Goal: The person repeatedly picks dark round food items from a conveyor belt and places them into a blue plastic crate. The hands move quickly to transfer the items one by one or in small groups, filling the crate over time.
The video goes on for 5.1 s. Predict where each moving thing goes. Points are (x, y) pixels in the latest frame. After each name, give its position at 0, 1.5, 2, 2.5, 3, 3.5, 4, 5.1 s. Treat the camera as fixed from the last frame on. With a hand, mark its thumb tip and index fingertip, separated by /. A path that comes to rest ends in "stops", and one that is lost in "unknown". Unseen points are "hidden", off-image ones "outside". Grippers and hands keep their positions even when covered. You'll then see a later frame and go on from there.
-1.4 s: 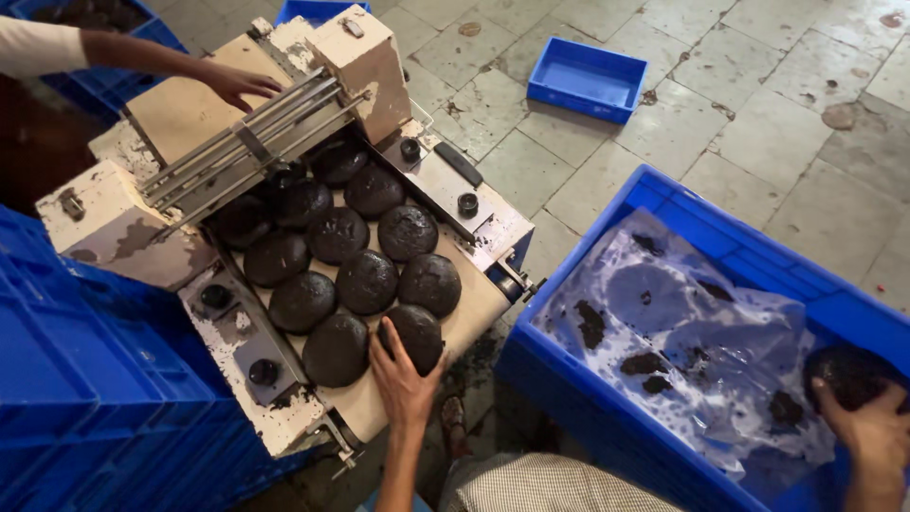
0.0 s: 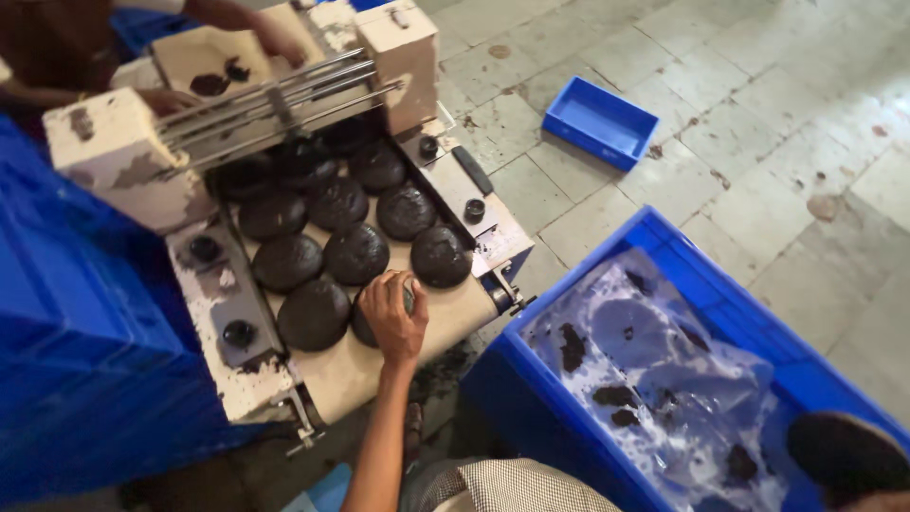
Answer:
large blue plastic crate: (682, 384) (682, 384) (682, 384) (682, 384) (682, 384) (682, 384) (733, 394) outside
stained white liner sheet: (654, 384) (654, 384) (646, 388) (707, 387) (739, 428) (684, 419) (713, 405) (713, 405)
dark round cake: (381, 310) (376, 288) stops
dark round cake: (846, 452) (437, 305) (448, 305) (439, 290) stops
left hand: (415, 282)/(407, 273) (455, 340)/(426, 283) (482, 327)/(440, 280) (636, 396)/(656, 365) (795, 362)/(818, 306) (622, 404)/(643, 354) (547, 342)/(540, 319) outside
right hand: (857, 427)/(869, 456) (469, 363)/(474, 342) (654, 508)/(678, 476) (814, 477)/(832, 461) (881, 436)/(879, 437) (721, 473)/(751, 439) (856, 414)/(878, 418) (9, 267)/(26, 248)

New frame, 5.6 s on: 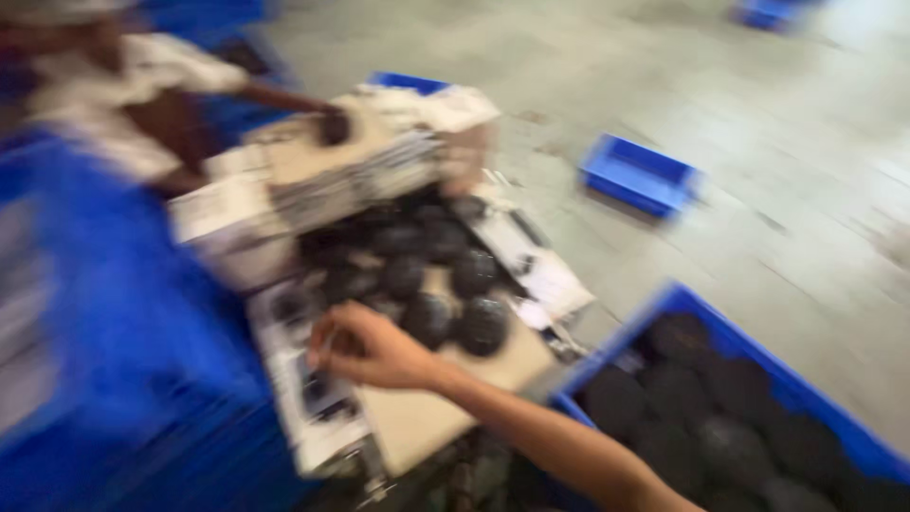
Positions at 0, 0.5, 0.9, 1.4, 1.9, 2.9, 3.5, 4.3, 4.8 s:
dark round cake: (614, 401) (614, 401) (625, 420) (510, 391) (386, 375) (379, 358) (373, 346) stops
dark round cake: (668, 455) (668, 455) (668, 455) (662, 463) (561, 380) (438, 340) stops
dark round cake: hidden hidden hidden (605, 412) (603, 408) (599, 399) (611, 404) (508, 407) (396, 410)
dark round cake: hidden (679, 401) (679, 401) (679, 401) (679, 401) (679, 401) (675, 405) (662, 399) (524, 339)
left hand: (126, 396)/(43, 402) (601, 434)/(599, 401) (630, 442)/(631, 393) (518, 412)/(508, 375) (444, 350)/(432, 338) (424, 351)/(395, 331) (630, 425)/(635, 390) (509, 435)/(491, 404) (439, 411)/(404, 384)
right hand: (318, 361)/(323, 351) outside outside/(779, 510) (656, 469)/(693, 434) (567, 394)/(583, 367) (602, 391)/(609, 379) (662, 416)/(709, 397) (650, 400)/(696, 372) (519, 366)/(506, 339)

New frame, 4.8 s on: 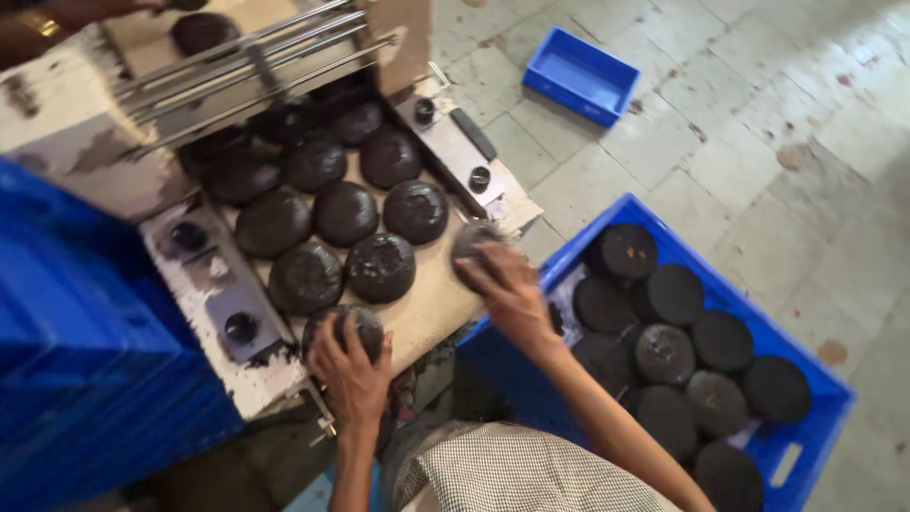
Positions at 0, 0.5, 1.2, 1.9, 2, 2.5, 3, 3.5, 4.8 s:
dark round cake: (343, 338) (325, 327) (326, 296) stops
dark round cake: (481, 256) (446, 232) stops
dark round cake: (664, 353) (664, 353) (661, 354) (649, 309) (579, 302) (417, 305) (396, 298) (373, 293) (400, 264)
dark round cake: (664, 422) (664, 422) (657, 421) (656, 397) (652, 398) (508, 289) (491, 277) (468, 270) (468, 270)
dark round cake: hidden hidden hidden hidden hidden (720, 403) (720, 403) (720, 403) (618, 334)
dark round cake: hidden hidden hidden hidden hidden (732, 468) (732, 468) (732, 468) (720, 381)
left hand: (391, 337)/(350, 313) (376, 331)/(336, 302) (691, 396)/(657, 320) (669, 351)/(619, 280) (603, 350)/(561, 281) (457, 320)/(402, 277) (447, 291)/(443, 261) (440, 262)/(426, 245) (601, 347)/(579, 314)
right hand: (477, 286)/(464, 259) (556, 334)/(578, 302) (660, 428)/(693, 424) (660, 413)/(691, 392) (656, 403)/(680, 383) (527, 323)/(512, 303) (490, 336)/(481, 303) (539, 337)/(555, 300) (698, 392)/(733, 370)

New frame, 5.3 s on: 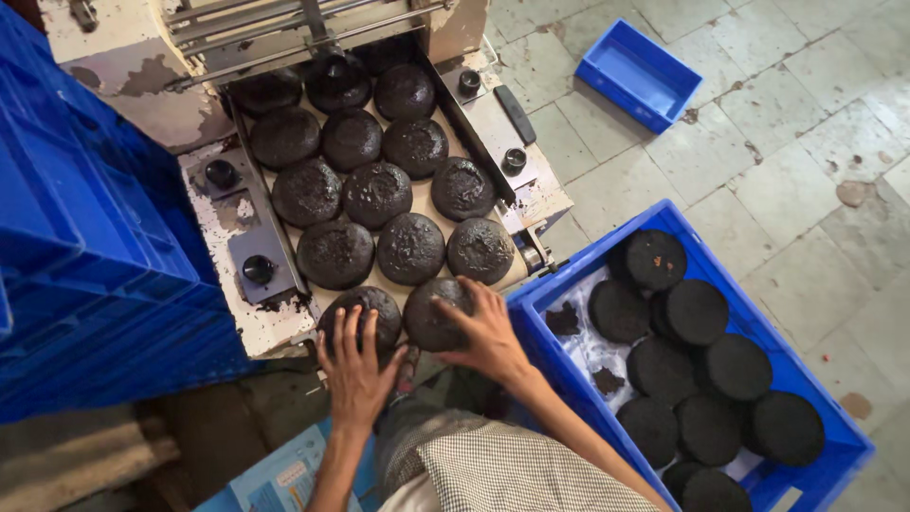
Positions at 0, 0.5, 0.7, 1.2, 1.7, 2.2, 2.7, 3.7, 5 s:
dark round cake: (415, 146) (415, 146) (415, 146) (397, 116) (391, 113) (380, 117) (367, 56) (367, 56) hidden
dark round cake: (462, 188) (462, 188) (462, 188) (462, 188) (462, 188) (462, 188) (416, 144) (373, 47) (373, 47)
dark round cake: (479, 250) (479, 250) (467, 237) (407, 96) stops
dark round cake: (360, 321) (331, 305) (330, 298) (322, 283) (323, 282) (324, 281) (322, 278) (321, 254) (310, 188)
dark round cake: (438, 313) (417, 296) (417, 287) (402, 270) (406, 270) (410, 271) (408, 267) (405, 241) (390, 182)
dark round cake: hidden hidden hidden hidden hidden hidden (468, 252) (465, 224) (442, 145)
left hand: (405, 349)/(371, 312) (444, 316)/(393, 262) (441, 310)/(397, 256) (430, 297)/(386, 243) (431, 296)/(390, 243) (432, 295)/(390, 243) (428, 286)/(385, 238) (412, 256)/(359, 203) (349, 218)/(286, 200)
right hand: (440, 358)/(434, 297) (432, 340)/(421, 282) (431, 236)/(427, 212) (374, 133)/(373, 103) (381, 138)/(385, 110) (385, 132)/(399, 102) (421, 145)/(442, 123) (456, 239)/(467, 205) (370, 194)/(392, 144)

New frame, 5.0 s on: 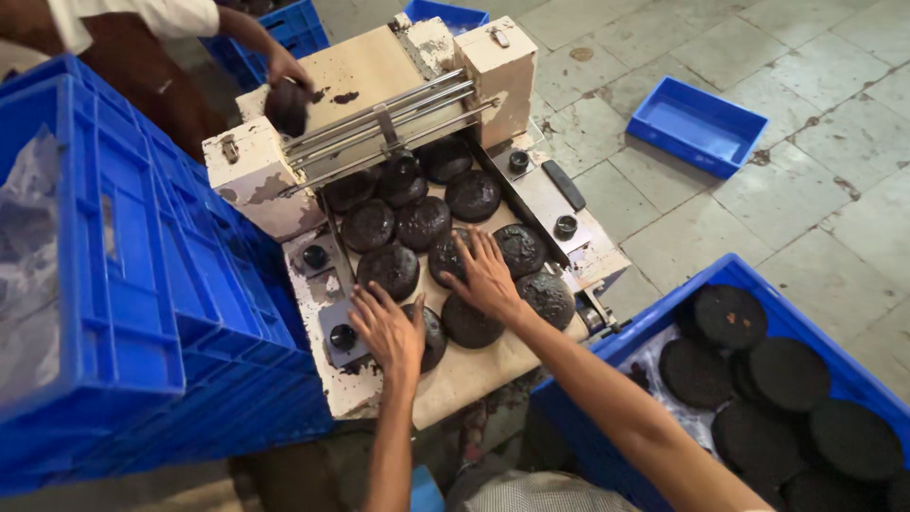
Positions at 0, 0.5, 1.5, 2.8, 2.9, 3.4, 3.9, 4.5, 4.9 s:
dark round cake: (455, 259) (440, 274) (438, 254) (438, 254) (438, 254) (438, 254) (438, 254) hidden hidden
dark round cake: (417, 338) (406, 306) stops
dark round cake: hidden hidden hidden (621, 376) (513, 373) (416, 364) (407, 362) (415, 353) (415, 353)
dark round cake: hidden hidden outside (767, 491) (712, 432) (538, 310) (534, 306) (532, 288) (532, 288)
left hand: (421, 294)/(369, 281) (412, 257)/(373, 236) (601, 381)/(591, 355) (622, 396)/(601, 357) (519, 398)/(515, 361) (460, 363)/(423, 340) (466, 331)/(440, 303) (612, 388)/(618, 358) (740, 325)/(673, 298)
right hand: (438, 273)/(456, 229) (422, 296)/(437, 247) (746, 475)/(814, 482) (784, 507)/(786, 454) (733, 464)/(726, 409) (523, 343)/(536, 301) (516, 337)/(528, 298) (801, 483)/(880, 507) (848, 434)/(859, 478)

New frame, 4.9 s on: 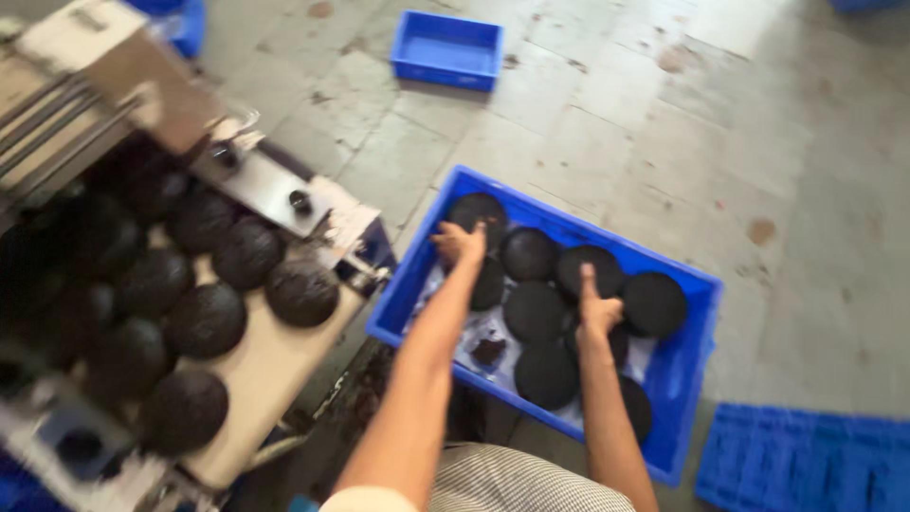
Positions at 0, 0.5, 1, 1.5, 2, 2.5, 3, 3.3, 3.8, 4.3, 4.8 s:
dark round cake: (182, 410) (182, 410) (182, 410) (163, 399) (175, 399) (162, 393) (149, 395) (170, 371) stops
dark round cake: (476, 220) (391, 265) (240, 342) (237, 330) stops
dark round cake: (587, 272) (499, 265) (351, 299) (310, 326) (297, 315) (298, 303) (309, 288) stops
dark round cake: (481, 282) (481, 282) (481, 282) (481, 282) (481, 282) (481, 282) (481, 282) (481, 282) (471, 288) (200, 428) (173, 436)
dark round cake: (535, 311) (535, 311) (535, 311) (535, 311) (535, 311) (535, 311) (526, 313) (534, 310) (532, 315) (325, 360) (278, 362)
left hand: (487, 215)/(432, 217) (389, 295)/(357, 280) (282, 357)/(240, 342) (230, 351)/(161, 330) (222, 344)/(158, 334) (233, 341)/(176, 318) (219, 329)/(180, 315) (438, 295)/(418, 275) (508, 270)/(474, 238) (258, 436)/(210, 427) (242, 367)/(180, 342)
right hand: (586, 264)/(610, 291) (492, 274)/(534, 263) (355, 314)/(380, 273) (348, 342)/(300, 325) (299, 358)/(280, 306) (303, 343)/(271, 308) (507, 302)/(555, 284) (514, 304)/(562, 275) (525, 315)/(553, 307) (359, 377)/(310, 366) (314, 379)/(255, 366)

